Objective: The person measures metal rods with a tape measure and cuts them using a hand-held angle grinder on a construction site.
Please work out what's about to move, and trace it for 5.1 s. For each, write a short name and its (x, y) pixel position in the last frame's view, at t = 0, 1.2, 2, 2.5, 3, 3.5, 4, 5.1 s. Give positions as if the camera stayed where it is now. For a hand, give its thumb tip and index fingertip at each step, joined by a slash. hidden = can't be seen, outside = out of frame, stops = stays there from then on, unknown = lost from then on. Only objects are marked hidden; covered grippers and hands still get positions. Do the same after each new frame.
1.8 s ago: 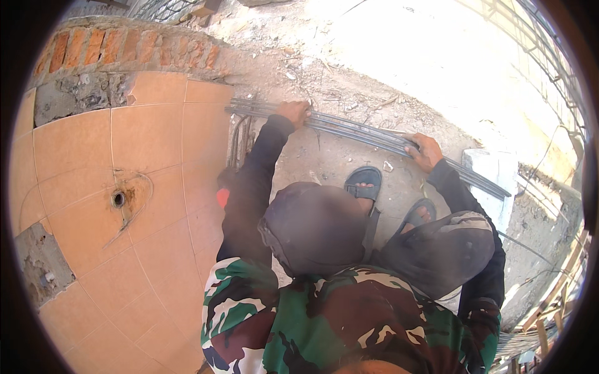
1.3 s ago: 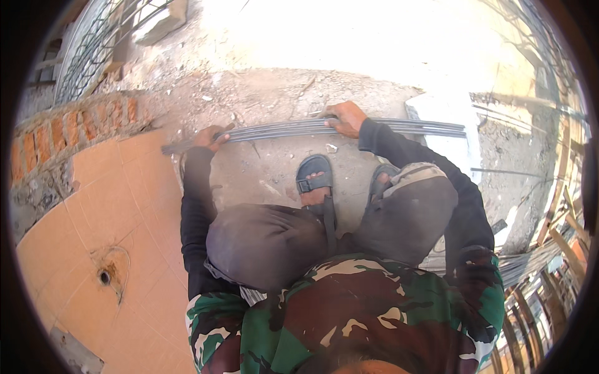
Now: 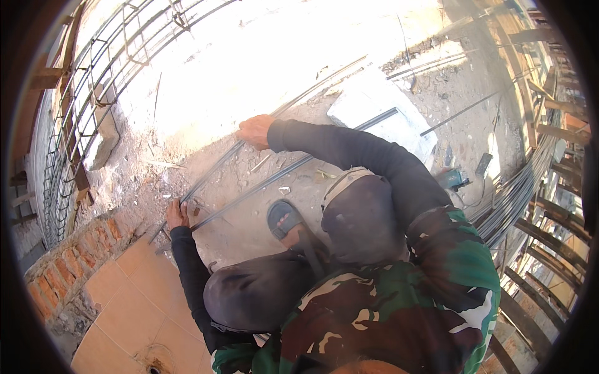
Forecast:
bundle of cut steel rods: (239, 145) (305, 144) stops
short steel rod: (267, 182) (267, 182) (299, 156) (292, 162) (311, 167) (277, 103) (289, 121) (311, 100)
long steel rod: (431, 64) (431, 64) (431, 64) (431, 64) (439, 51) (403, 60) (403, 74) (403, 74)
long steel rod: (465, 109) (465, 109) (465, 109) (465, 109) (465, 109) (465, 109) (465, 109) (462, 128)
left hand: (183, 203)/(179, 202) (212, 185)/(212, 185) (242, 195)/(239, 193) (240, 200)/(235, 197) (226, 229)/(225, 236) (212, 217)/(214, 222) (228, 192)/(224, 197) (235, 169)/(232, 174)
right hand: (252, 140)/(247, 136) (316, 159)/(311, 154) (323, 150)/(323, 145) (419, 65)/(421, 55) (419, 59)/(425, 58) (367, 79)/(376, 70) (418, 112)/(422, 107) (434, 141)/(439, 134)

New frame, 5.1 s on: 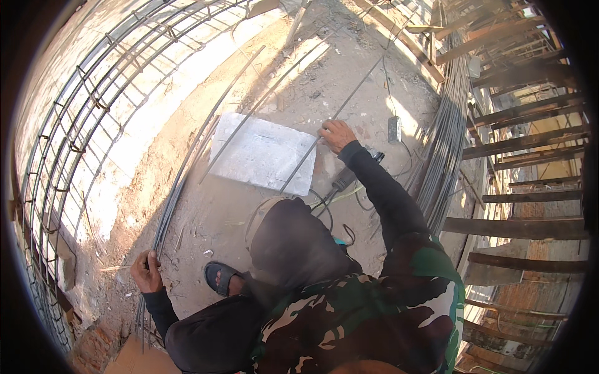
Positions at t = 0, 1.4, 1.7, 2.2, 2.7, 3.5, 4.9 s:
short steel rod: (185, 168) (140, 278) (112, 270) (115, 349) (144, 332) (176, 314) (167, 296)
long steel rod: (260, 100) (217, 120) (220, 145) (175, 205) (195, 200) (184, 234) (185, 215)
long steel rod: (337, 114) (251, 285) stops
left hand: (151, 250)/(153, 254) (157, 322)/(156, 323) (138, 320)/(138, 320) (151, 369)/(153, 368) (162, 336)/(162, 338) (182, 305)/(180, 307) (173, 290)/(171, 292)
right hand: (321, 142)/(322, 132) (209, 131)/(209, 125) (210, 168)/(208, 160) (157, 250)/(161, 237) (195, 213)/(190, 206) (188, 261)/(179, 260) (229, 267)/(230, 261)

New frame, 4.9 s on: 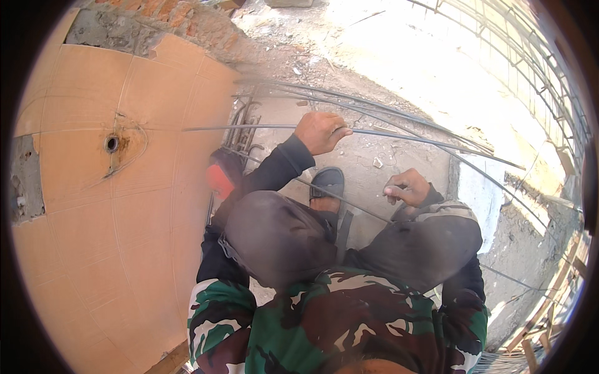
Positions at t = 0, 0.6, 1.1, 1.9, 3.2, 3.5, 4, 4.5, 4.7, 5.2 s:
short steel rod: (360, 132) (395, 142) (400, 135) (358, 124) (391, 140) (382, 135) (365, 127) stops
long steel rod: (431, 142) (469, 161) (463, 162) (412, 146) (447, 168) (440, 159) (417, 149) stops
left hand: (350, 133)/(343, 130) (351, 124)/(354, 121) (339, 117)/(338, 113) (307, 108)/(313, 107) (278, 101)/(284, 100) (282, 102)/(287, 101) (288, 102)/(292, 99) (289, 105)/(292, 102) (288, 105)/(291, 102) (284, 103)/(289, 101)
right hand: (387, 195)/(387, 193) (429, 161)/(429, 155) (423, 150)/(425, 139) (421, 156)/(431, 153) (413, 151)/(420, 150) (416, 148)/(423, 148) (419, 150)/(428, 151) (418, 148)/(428, 150) (419, 148)/(428, 152) (417, 144)/(424, 148)

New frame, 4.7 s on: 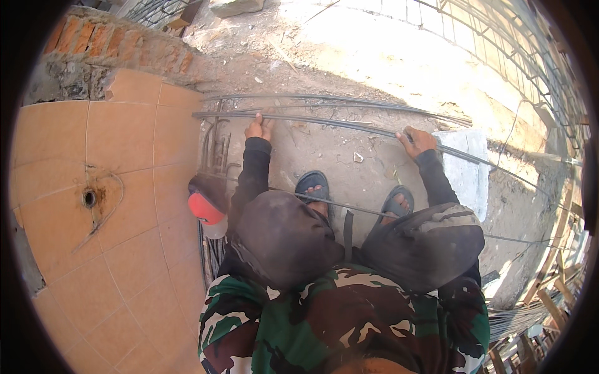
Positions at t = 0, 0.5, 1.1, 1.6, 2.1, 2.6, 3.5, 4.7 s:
short steel rod: (342, 123) (345, 123) (357, 122) (387, 127) (393, 129) (401, 130) (384, 127) (355, 117)
long steel rod: (398, 136) (401, 135) (410, 136) (435, 140) (433, 141) (443, 143) (440, 143) (412, 131)
white rectangular block: (461, 171) (461, 171) (461, 171) (461, 171) (461, 171) (461, 171) (451, 171) (450, 166)
left hand: (258, 114)/(261, 109) (254, 112)/(258, 110) (259, 110)/(261, 111) (351, 120)/(355, 109) (363, 119)/(348, 121) (366, 122)/(358, 116) (372, 121)/(366, 116) (376, 124)/(367, 121)
right hand: (399, 134)/(409, 136) (397, 131)/(404, 133) (397, 130)/(404, 130) (390, 128)/(396, 128) (384, 128)/(392, 129) (432, 140)/(446, 134) (458, 202)/(466, 218) (445, 153)/(466, 149)

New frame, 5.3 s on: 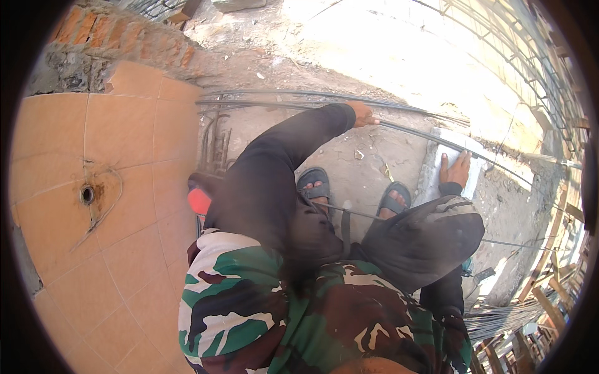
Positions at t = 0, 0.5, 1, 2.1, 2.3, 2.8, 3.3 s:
short steel rod: (351, 114) (348, 114) (365, 114) (386, 121) (365, 112) (373, 116) (335, 110)
long steel rod: (402, 128) (400, 128) (412, 128) (432, 135) (418, 127) (422, 132) (393, 123)
teal angle grinder: (466, 267) (466, 267) (466, 267) (458, 265) (457, 259) (471, 280) (532, 237)
left hand: (378, 122)/(363, 119) (379, 120)/(361, 119) (366, 115)/(351, 114) (356, 108)/(342, 106) (357, 110)/(345, 106) (369, 114)/(351, 113) (492, 187)/(485, 168)
right hand: (444, 154)/(466, 150) (445, 156)/(466, 151) (429, 152)/(453, 141) (455, 243)/(447, 267) (449, 240)/(448, 262) (465, 274)/(465, 275) (518, 238)/(525, 217)

